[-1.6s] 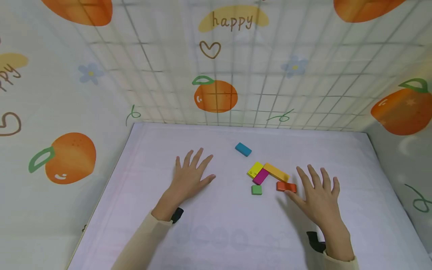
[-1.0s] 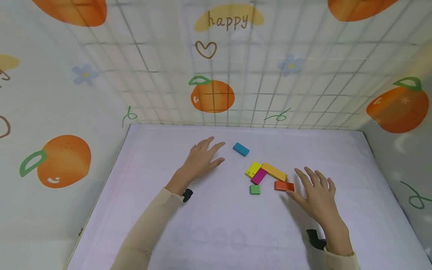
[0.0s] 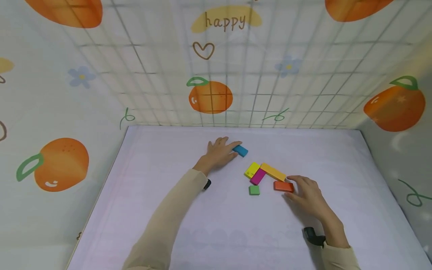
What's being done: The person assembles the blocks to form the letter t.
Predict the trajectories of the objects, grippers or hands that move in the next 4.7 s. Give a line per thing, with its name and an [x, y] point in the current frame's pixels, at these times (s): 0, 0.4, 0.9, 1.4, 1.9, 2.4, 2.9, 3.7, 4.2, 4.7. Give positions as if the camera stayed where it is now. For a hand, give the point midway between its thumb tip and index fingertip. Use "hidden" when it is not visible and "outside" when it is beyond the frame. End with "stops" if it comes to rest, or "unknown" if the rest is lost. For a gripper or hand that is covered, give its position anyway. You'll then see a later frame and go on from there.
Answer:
blue rectangular block: [240, 151] [241, 151] [241, 151] [240, 153] [237, 154] [230, 161] [221, 168] [206, 175] [202, 176] [203, 177]
red-orange rectangular block: [283, 187] [284, 186] [284, 186] [284, 186] [283, 184] [278, 183] [267, 181] [249, 179] [235, 176] [227, 176]
left hand: [238, 148] [238, 149] [238, 149] [237, 151] [234, 153] [226, 160] [218, 168] [204, 174] [200, 175] [201, 176]

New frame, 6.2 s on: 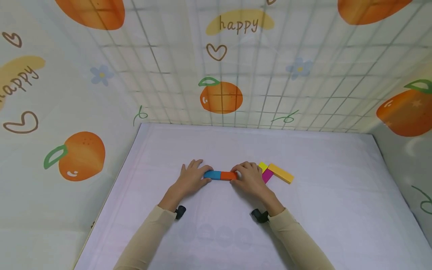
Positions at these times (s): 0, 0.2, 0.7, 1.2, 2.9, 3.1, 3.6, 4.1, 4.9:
bright yellow block: [263, 167] [263, 167] [263, 167] [263, 167] [263, 167] [263, 167] [260, 170] [259, 170] [246, 164]
right hand: [230, 177] [230, 177] [230, 177] [230, 177] [260, 170] [260, 170] [258, 170] [257, 170] [245, 164]

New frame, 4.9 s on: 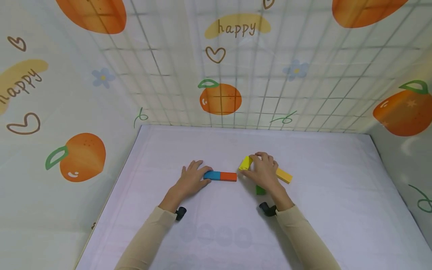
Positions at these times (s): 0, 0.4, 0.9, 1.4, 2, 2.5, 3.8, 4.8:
bright yellow block: [245, 164] [238, 162] [229, 159] [223, 162] stops
right hand: [244, 164] [237, 162] [227, 160] [221, 162] [219, 163] [219, 164] [223, 161] [252, 172]

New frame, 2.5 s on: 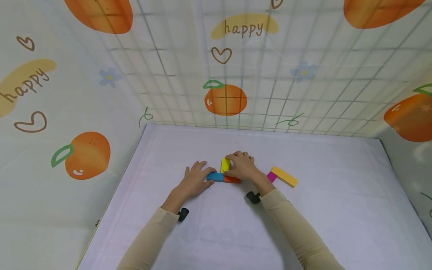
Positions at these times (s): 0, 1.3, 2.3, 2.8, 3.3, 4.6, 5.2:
right hand: [223, 165] [227, 163] [257, 174] [265, 177] [280, 173] stops

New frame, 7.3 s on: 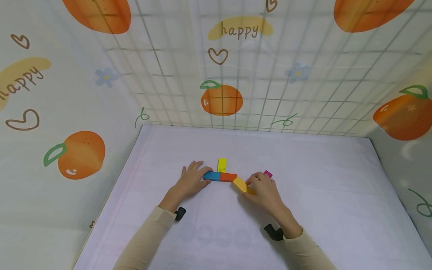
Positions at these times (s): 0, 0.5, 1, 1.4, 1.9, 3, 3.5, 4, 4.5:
long amber block: [242, 186] [231, 193] [228, 193] [228, 194] [225, 197] [219, 193] stops
right hand: [243, 190] [231, 196] [228, 196] [230, 201] [230, 207] [219, 205] stops

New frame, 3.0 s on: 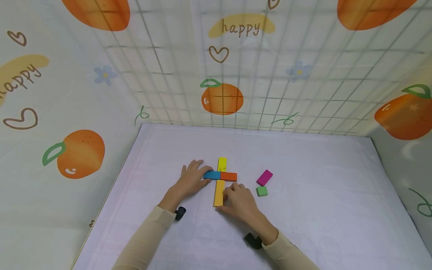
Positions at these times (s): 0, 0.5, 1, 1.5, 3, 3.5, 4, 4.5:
right hand: [220, 205] [219, 204] [219, 204] [222, 205] [258, 192] [261, 193] [262, 194] [258, 196]

